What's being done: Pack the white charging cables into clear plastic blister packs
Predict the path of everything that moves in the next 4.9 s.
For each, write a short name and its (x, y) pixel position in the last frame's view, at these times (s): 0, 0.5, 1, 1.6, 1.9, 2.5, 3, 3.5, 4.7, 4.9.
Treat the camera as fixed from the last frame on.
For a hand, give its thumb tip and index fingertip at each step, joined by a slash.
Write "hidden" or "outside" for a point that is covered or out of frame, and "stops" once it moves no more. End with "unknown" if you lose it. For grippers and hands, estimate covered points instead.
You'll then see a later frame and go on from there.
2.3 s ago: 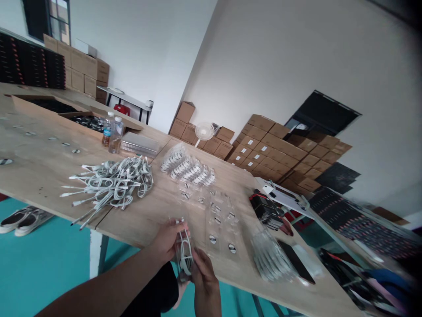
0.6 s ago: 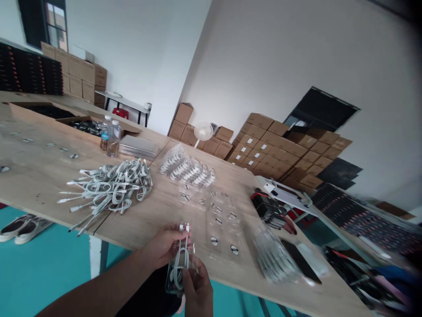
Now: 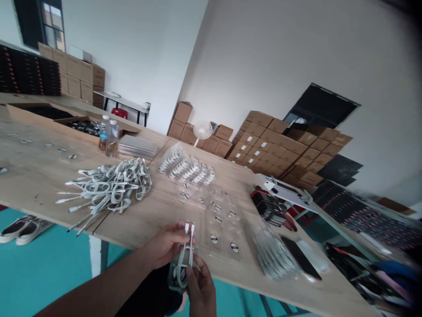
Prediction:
white charging cable: (183, 262) (179, 264) (182, 261) (165, 292) (165, 303) (162, 301) (195, 265) (170, 286) (176, 275) (177, 266)
clear plastic blister pack: (182, 262) (178, 265) (181, 263) (165, 294) (164, 305) (163, 304) (191, 262) (170, 289) (175, 278) (176, 270)
right hand: (189, 265)/(190, 254) (184, 269)/(184, 258) (191, 264)/(197, 248) (192, 268)/(189, 270) (192, 283)/(186, 284) (192, 278)/(190, 290) (195, 258)/(194, 281) (194, 256)/(193, 259) (198, 243)/(199, 236) (195, 242)/(194, 230)

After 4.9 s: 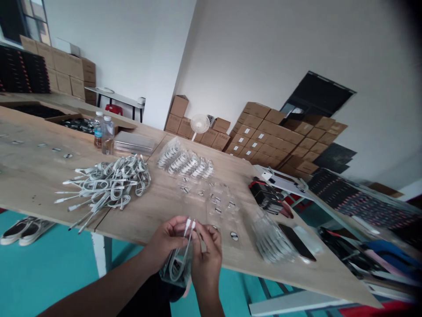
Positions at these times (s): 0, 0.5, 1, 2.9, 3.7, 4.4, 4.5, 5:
white charging cable: (180, 256) (180, 251) (171, 235) (166, 273) (183, 254) (183, 257) (183, 257) (181, 253)
clear plastic blister pack: (179, 260) (178, 254) (171, 236) (167, 273) (182, 258) (181, 261) (181, 261) (179, 255)
left hand: (191, 243)/(194, 221) (188, 232)/(190, 217) (176, 218)/(176, 203) (186, 263)/(182, 254) (192, 232)/(189, 210) (195, 236)/(194, 220) (194, 237)/(194, 220) (188, 230)/(189, 219)
right hand: (196, 233)/(195, 222) (188, 236)/(191, 217) (191, 238)/(194, 222) (183, 254)/(174, 253) (199, 225)/(197, 219) (195, 225)/(190, 222) (195, 226)/(190, 221) (191, 232)/(188, 218)

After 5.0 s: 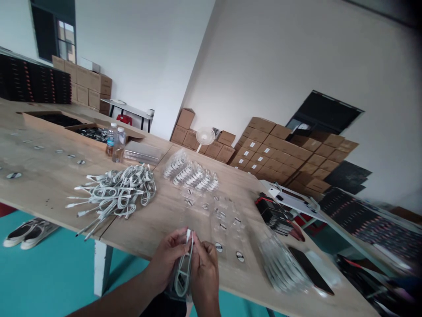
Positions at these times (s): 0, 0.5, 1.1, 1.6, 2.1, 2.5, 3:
white charging cable: (184, 269) (182, 271) (180, 255) (181, 247) (193, 243) (309, 264) (297, 261)
clear plastic blister pack: (182, 272) (181, 273) (180, 256) (181, 249) (194, 245) (309, 265) (297, 263)
left hand: (192, 245)/(194, 233) (192, 245)/(193, 232) (189, 232)/(188, 222) (185, 227)/(183, 213) (189, 228)/(186, 209) (169, 232)/(172, 216) (168, 234)/(173, 224)

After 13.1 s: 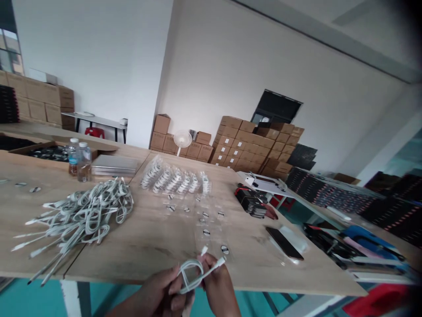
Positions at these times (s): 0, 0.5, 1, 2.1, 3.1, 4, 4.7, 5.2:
white charging cable: (194, 275) (186, 259) (189, 267) hidden (186, 283) (174, 283) stops
clear plastic blister pack: hidden hidden (206, 260) (206, 260) (168, 284) (170, 283) stops
left hand: (181, 262)/(172, 291) (177, 249)/(172, 272) (178, 267)/(171, 291) (201, 240)/(201, 235) (171, 258)/(168, 254) (173, 249)/(169, 258) (175, 244)/(174, 243) (177, 247)/(176, 252)
right hand: (196, 256)/(195, 275) (194, 257)/(197, 248) (201, 257)/(201, 252) unknown

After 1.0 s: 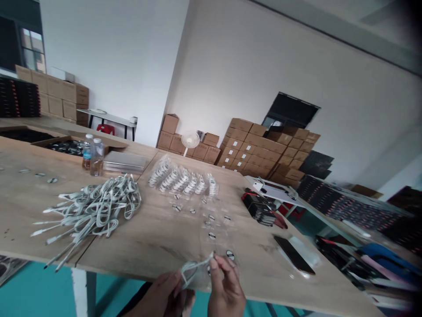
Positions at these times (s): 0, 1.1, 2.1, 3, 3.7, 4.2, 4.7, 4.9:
white charging cable: (194, 270) hidden (191, 286) (179, 285) (182, 285) (180, 284) (180, 279) (183, 274)
clear plastic blister pack: (210, 262) (210, 262) (173, 285) (175, 283) (179, 279) (177, 281) (180, 282) (182, 277)
left hand: (183, 269)/(175, 293) (207, 244)/(206, 238) (177, 259)/(174, 254) (179, 250)/(175, 258) (182, 245)/(181, 244) (184, 249)/(183, 254) unknown

